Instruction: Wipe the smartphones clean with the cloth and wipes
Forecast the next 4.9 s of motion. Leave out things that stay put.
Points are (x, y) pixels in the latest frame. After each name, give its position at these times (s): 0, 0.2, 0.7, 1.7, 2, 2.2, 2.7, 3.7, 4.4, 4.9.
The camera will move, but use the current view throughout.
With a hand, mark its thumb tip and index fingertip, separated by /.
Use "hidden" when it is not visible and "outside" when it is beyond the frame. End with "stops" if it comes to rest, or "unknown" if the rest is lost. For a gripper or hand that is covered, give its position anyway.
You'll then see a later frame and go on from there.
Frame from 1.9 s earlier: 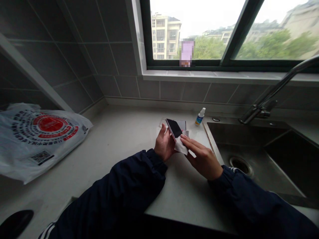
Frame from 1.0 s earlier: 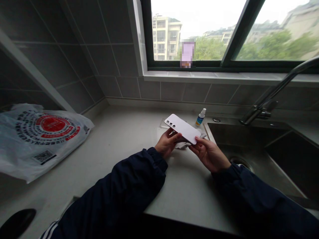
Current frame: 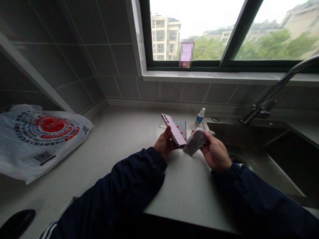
pale pink smartphone: (174, 130) (179, 135) (174, 131) (172, 130) (173, 130) (179, 135) (187, 147) (187, 147) (182, 140) (186, 146)
grey cleaning cloth: (196, 141) (200, 135) (180, 146) (179, 139) (179, 142) (183, 140) (187, 131) (184, 133) (181, 134) (184, 132)
left hand: (169, 125)/(178, 127) (176, 130)/(183, 130) (175, 130)/(181, 130) (171, 127)/(178, 127) (173, 129)/(178, 127) (180, 135)/(184, 131) (189, 151)/(194, 146) (188, 148)/(192, 144) (183, 141)/(189, 139) (186, 146)/(192, 146)
right hand: (204, 130)/(198, 130) (200, 133)/(193, 129) (184, 161)/(181, 135) (187, 153)/(181, 137) (186, 158)/(181, 138) (184, 160)/(181, 135) (188, 158)/(190, 128) (190, 158)/(185, 130) (186, 153)/(183, 131) (188, 153)/(187, 129)

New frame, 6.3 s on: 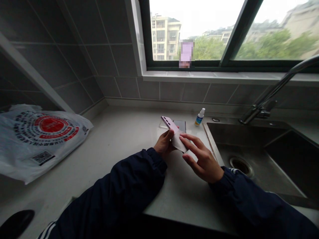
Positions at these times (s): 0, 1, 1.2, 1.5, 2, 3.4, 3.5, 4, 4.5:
pale pink smartphone: (173, 131) (183, 141) (176, 133) (172, 129) (185, 142) (174, 131) stops
grey cleaning cloth: (179, 142) (185, 135) (182, 141) (183, 143) (188, 135) (183, 142) (183, 140) (184, 144) (186, 142)
left hand: (172, 129)/(179, 128) (183, 143)/(191, 140) (175, 133)/(183, 132) (169, 128)/(177, 126) (186, 147)/(191, 141) (174, 131)/(179, 129) (176, 133)/(180, 130) (174, 131)/(180, 130) (173, 129)/(178, 130)
right hand: (183, 156)/(179, 137) (184, 163)/(182, 133) (180, 164)/(178, 137) (183, 155)/(179, 138) (179, 164)/(183, 131) (183, 155)/(178, 141) (181, 159)/(178, 139) (183, 156)/(178, 140) (187, 149)/(181, 141)

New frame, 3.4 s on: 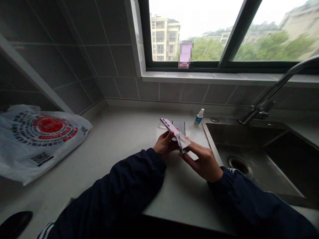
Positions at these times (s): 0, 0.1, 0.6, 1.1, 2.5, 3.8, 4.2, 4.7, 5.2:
pale pink smartphone: (173, 131) (174, 132) (173, 132) (174, 132) (180, 130) (162, 130) stops
grey cleaning cloth: (182, 142) (182, 141) (183, 144) (185, 142) (183, 158) (182, 156) (182, 157) (183, 157) (186, 157)
left hand: (173, 131)/(178, 129) (175, 133)/(180, 131) (173, 132)/(179, 130) (172, 129)/(177, 130) (181, 134)/(175, 124) (157, 121)/(159, 123) (159, 122)/(157, 122) (167, 135)/(155, 120) (168, 138)/(158, 122)
right hand: (182, 155)/(178, 141) (180, 159)/(177, 139) (182, 157)/(178, 140) (186, 150)/(180, 141) (184, 143)/(183, 143) (183, 146)/(181, 145) (183, 146)/(181, 145) (183, 145)/(182, 145) (185, 143)/(184, 144)

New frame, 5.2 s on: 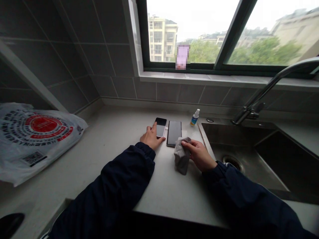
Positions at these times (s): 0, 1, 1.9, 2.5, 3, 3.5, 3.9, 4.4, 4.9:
black smartphone: (174, 133) (174, 133) (178, 134) (177, 134) (176, 135) (172, 132) (176, 137) (178, 141) (178, 148)
grey cleaning cloth: (182, 155) (184, 152) (183, 155) (184, 157) (184, 158) (186, 151) (203, 131) (177, 138) (180, 137)
left hand: (165, 138)/(156, 122) (174, 141)/(172, 132) (174, 139)/(174, 136) (172, 131)/(171, 130) (168, 129)/(181, 137) (164, 125)/(177, 128) (167, 126)/(181, 131) (166, 127)/(183, 135) (170, 129)/(185, 135)
right hand: (181, 142)/(180, 143) (184, 138)/(183, 140) (181, 142)/(179, 143) (182, 144)/(179, 140) (181, 145)/(178, 141) (187, 138)/(185, 134) (212, 127)/(210, 121) (181, 150)/(174, 140) (178, 149)/(176, 132)

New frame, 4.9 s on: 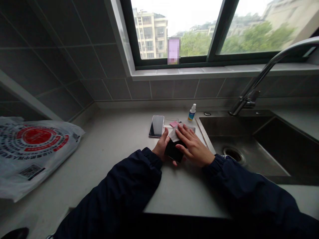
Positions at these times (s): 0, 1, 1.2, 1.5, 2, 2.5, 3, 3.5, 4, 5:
black smartphone: (177, 145) (177, 140) (175, 137) (175, 137) (178, 145) (180, 145) (180, 145) (179, 144) (178, 138) (177, 138)
grey cleaning cloth: (178, 134) (175, 141) (174, 145) (173, 146) (183, 133) (185, 129) (184, 129) (182, 134) (175, 145) (182, 128)
left hand: (168, 127)/(183, 131) (162, 128)/(183, 132) (160, 127)/(180, 131) (159, 127)/(179, 131) (173, 132)/(186, 136) (176, 133)/(188, 139) (175, 133)/(187, 136) (169, 130)/(185, 132) (163, 127)/(181, 132) (162, 126)/(181, 129)
right hand: (177, 146)/(174, 129) (173, 162)/(165, 143) (174, 165)/(165, 149) (173, 163)/(165, 147) (177, 146)/(175, 128) (181, 139)/(182, 122) (181, 139)/(182, 122) (176, 149)/(171, 133) (176, 154)/(168, 151) (185, 136)/(181, 125)

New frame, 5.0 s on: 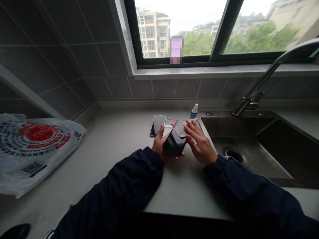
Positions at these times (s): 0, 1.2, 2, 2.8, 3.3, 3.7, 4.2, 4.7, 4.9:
black smartphone: (178, 138) (180, 145) (180, 142) (176, 136) (175, 135) (179, 140) (180, 141) (178, 138) (176, 136)
grey cleaning cloth: (184, 128) (183, 133) (185, 130) (176, 141) (175, 141) (178, 135) (179, 138) (175, 143) (173, 144)
left hand: (163, 126)/(183, 129) (173, 130)/(185, 132) (171, 129)/(184, 130) (161, 127)/(179, 128) (159, 126)/(180, 129) (164, 128)/(184, 129) (165, 128)/(183, 129) (161, 128)/(183, 134) (159, 127)/(181, 131)
right hand: (186, 137)/(182, 125) (179, 144)/(175, 130) (183, 138)/(182, 125) (176, 154)/(169, 139) (177, 165)/(167, 149) (178, 147)/(174, 131) (177, 152)/(172, 134) (173, 166)/(165, 144) (174, 168)/(164, 147)

